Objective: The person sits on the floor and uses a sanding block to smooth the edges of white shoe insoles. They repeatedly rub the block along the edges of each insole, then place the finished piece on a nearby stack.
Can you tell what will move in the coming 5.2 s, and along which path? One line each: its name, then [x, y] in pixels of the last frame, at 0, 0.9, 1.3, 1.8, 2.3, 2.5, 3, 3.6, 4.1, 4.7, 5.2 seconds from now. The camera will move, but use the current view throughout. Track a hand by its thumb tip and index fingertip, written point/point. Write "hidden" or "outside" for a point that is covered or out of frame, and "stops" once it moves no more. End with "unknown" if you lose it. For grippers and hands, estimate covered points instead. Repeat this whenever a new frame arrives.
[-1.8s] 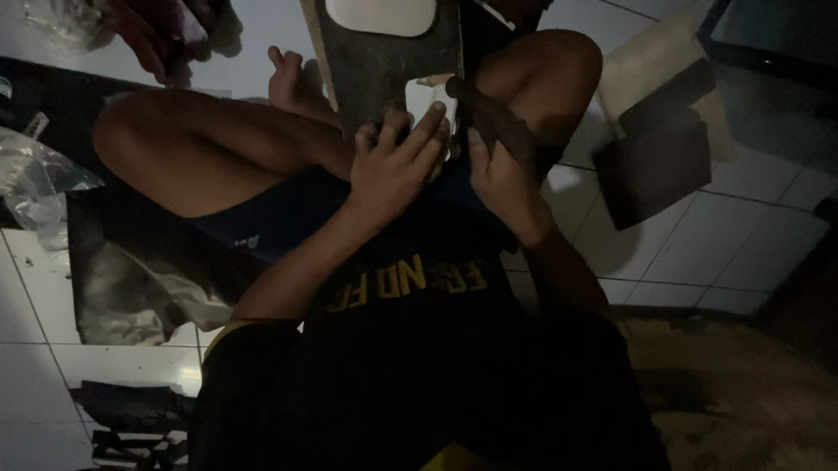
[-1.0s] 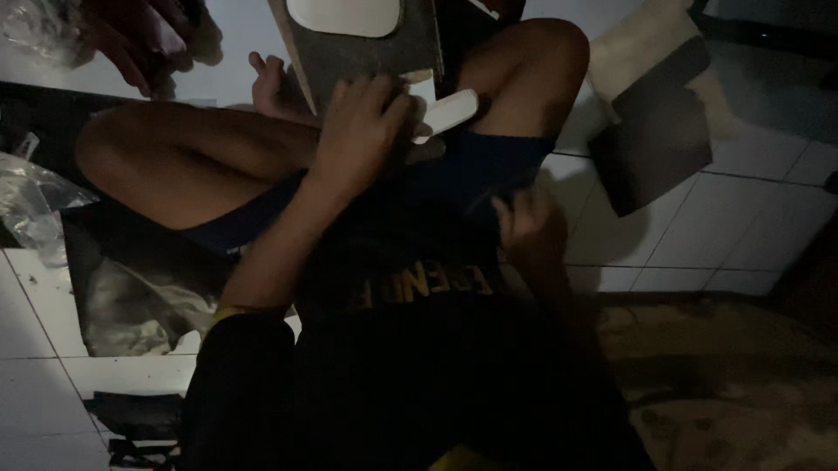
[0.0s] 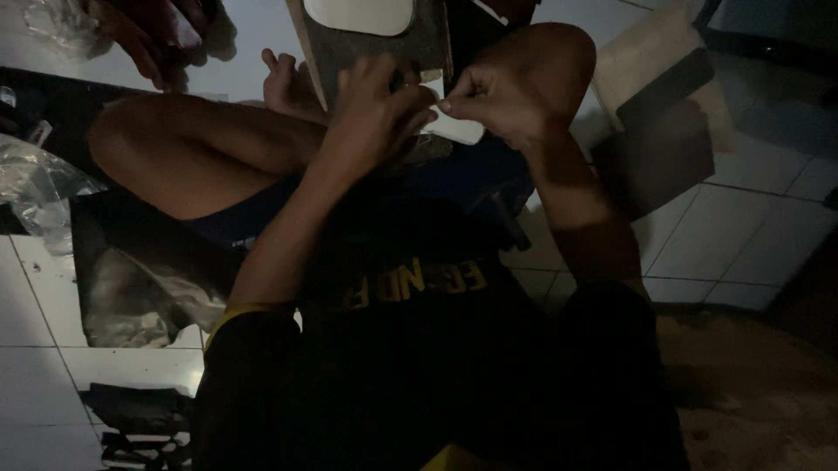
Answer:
narrow white oval insole: [449, 126] [452, 129] [452, 132] [454, 135] [451, 136] [447, 136] [444, 141] [442, 138] [439, 141] [433, 144] [431, 142]

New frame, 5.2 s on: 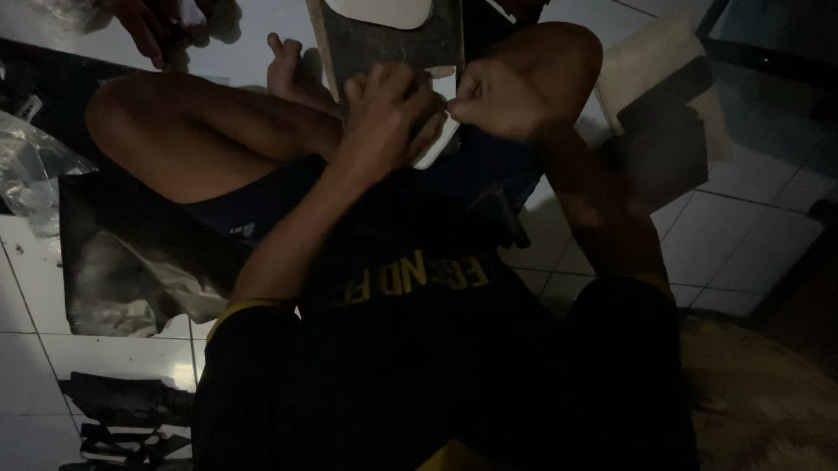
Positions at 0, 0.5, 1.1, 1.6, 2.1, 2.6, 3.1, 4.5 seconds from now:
small dark hammer: [508, 212] [508, 212] [508, 212] [508, 212] [508, 212] [508, 212] [508, 212] [484, 93]
narrow white oval insole: [439, 139] [439, 133] [440, 133] [437, 125] [441, 133] [440, 125] [446, 121] [448, 88]
left hand: [438, 120]/[437, 98] [438, 118]/[439, 98] [433, 121]/[439, 107] [429, 118]/[435, 108] [433, 130]/[441, 117] [434, 125]/[435, 112] [445, 116]/[435, 97] [450, 110]/[437, 98]
right hand: [447, 109]/[461, 107] [450, 105]/[465, 106] [448, 108]/[466, 106] [451, 101]/[470, 107] [456, 104]/[474, 104] [454, 95]/[465, 99] [452, 92]/[459, 75] [473, 108]/[478, 90]

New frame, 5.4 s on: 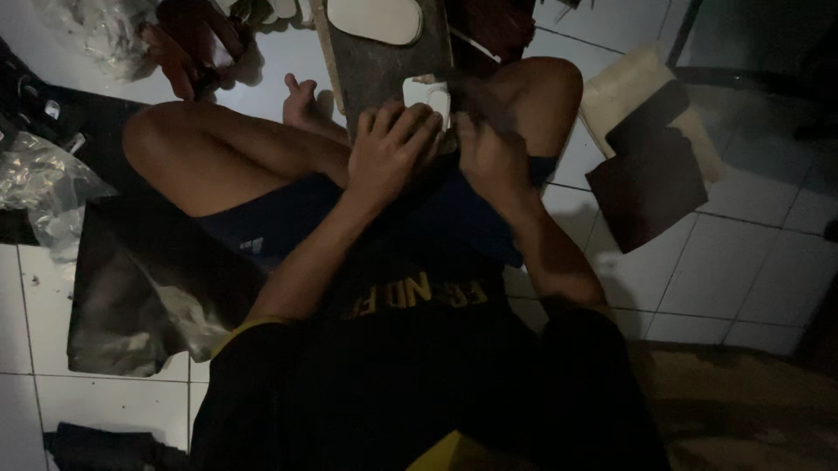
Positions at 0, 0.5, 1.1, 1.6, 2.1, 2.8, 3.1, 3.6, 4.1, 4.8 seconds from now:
small dark hammer: [479, 105] [477, 89] [530, 185] [511, 218] stops
narrow white oval insole: [439, 109] [429, 96] [419, 109] [415, 88] [393, 98] outside outside hidden hidden hidden
wide white oval insole: [375, 17] [375, 17] [375, 17] [375, 17] [375, 17] [375, 17] [375, 17] [344, 27] [376, 36] [413, 136]
left hand: [432, 139]/[435, 117] [426, 131]/[428, 108] [435, 153]/[412, 114] [406, 130]/[415, 74] [374, 110]/[373, 70] outside outside [323, 61]/[320, 46] [304, 34]/[302, 18] [412, 144]/[407, 108]
right hand: [460, 116]/[463, 124] [469, 108]/[470, 109] [497, 193]/[509, 174] [487, 209]/[507, 192] [463, 190]/[477, 161] [463, 213]/[464, 207] [480, 191]/[485, 190] [395, 60]/outside [412, 75]/[428, 27] [431, 134]/[426, 103]

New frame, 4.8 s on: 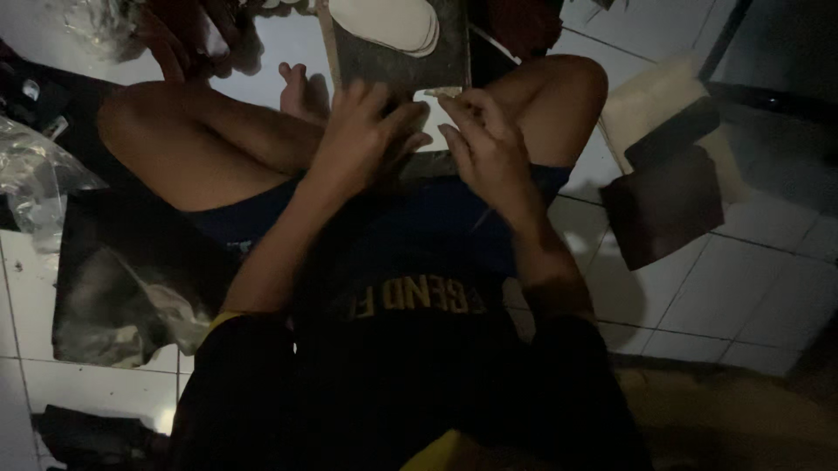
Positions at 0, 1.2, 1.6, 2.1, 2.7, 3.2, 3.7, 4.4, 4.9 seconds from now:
wide white oval insole: [432, 124] [479, 115] [487, 113] [495, 116] [478, 139] [474, 141] [474, 143] [450, 142] [439, 145]
left hand: [426, 136]/[423, 99] [446, 143]/[455, 129] [457, 146]/[456, 132] [458, 139]/[461, 129] [463, 147]/[450, 123] [462, 146]/[451, 119] [462, 146]/[452, 116] [455, 146]/[444, 119] [452, 150]/[442, 112]
right hand: [445, 127]/[443, 96] [469, 109]/[468, 112] [476, 108]/[470, 112] [488, 106]/[488, 100] [467, 135]/[475, 131] [467, 130]/[476, 128] [468, 130]/[479, 130] [481, 91]/[499, 69] [475, 99]/[493, 77]

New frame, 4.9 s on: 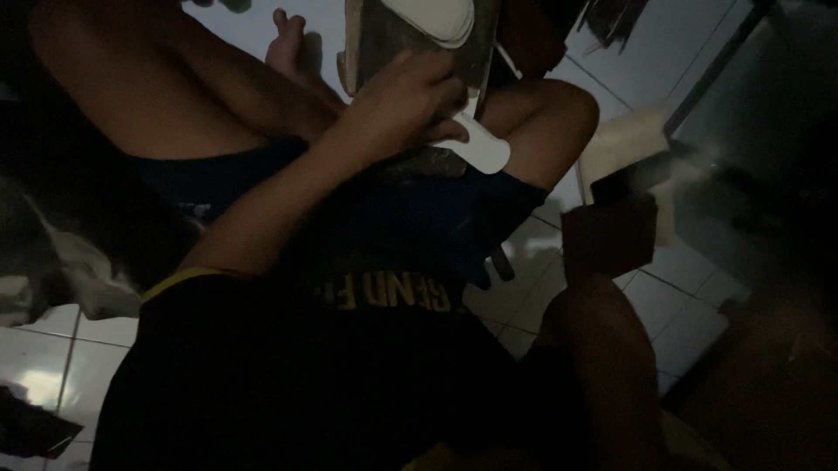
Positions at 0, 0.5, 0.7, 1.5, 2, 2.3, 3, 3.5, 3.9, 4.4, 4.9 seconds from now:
wide white oval insole: [473, 143] [472, 140] [472, 143] [461, 157] [503, 67] [519, 80] hidden hidden hidden hidden [458, 152]
left hand: [459, 141]/[458, 99] [455, 139]/[456, 102] [458, 137]/[458, 102] [454, 155]/[450, 121] [489, 56]/[497, 7] [508, 71]/[512, 21] [314, 95]/[291, 44] [383, 146]/[381, 134] [378, 138]/[377, 129] [250, 60]/[248, 55] [351, 161]/[350, 151]
right hand: [532, 104]/[555, 85] [541, 108]/[558, 90] [524, 115]/[539, 100] [467, 137]/[472, 135] [513, 40]/[526, 47] [516, 44]/[527, 48] [547, 216]/[560, 195] [577, 234]/[591, 209] [582, 232]/[597, 205] [447, 236]/[448, 212] [402, 169]/[407, 171]

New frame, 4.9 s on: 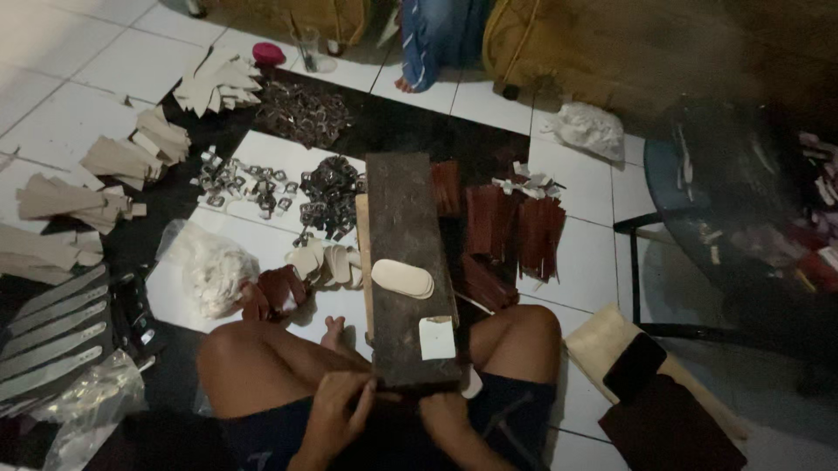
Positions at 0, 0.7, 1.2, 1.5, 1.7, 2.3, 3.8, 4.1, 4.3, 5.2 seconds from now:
wide white oval insole: [470, 382] [471, 371] [489, 360] [443, 338] [432, 339] [452, 342] [454, 352] [457, 352] stops
left hand: [371, 386]/[369, 378] [381, 378]/[376, 370] [375, 372]/[370, 364] [422, 351]/[415, 328] [427, 343]/[423, 324] [443, 358]/[433, 331] [445, 348]/[437, 322] [443, 343]/[438, 324] stops
right hand: [428, 410]/[433, 411] [453, 397]/[473, 369] [497, 374]/[506, 354] [454, 339]/[455, 332] [441, 346]/[445, 334] [466, 333]/[476, 318] [450, 339]/[456, 342] [451, 340]/[461, 342] [454, 341]/[464, 346] [453, 340]/[459, 341]

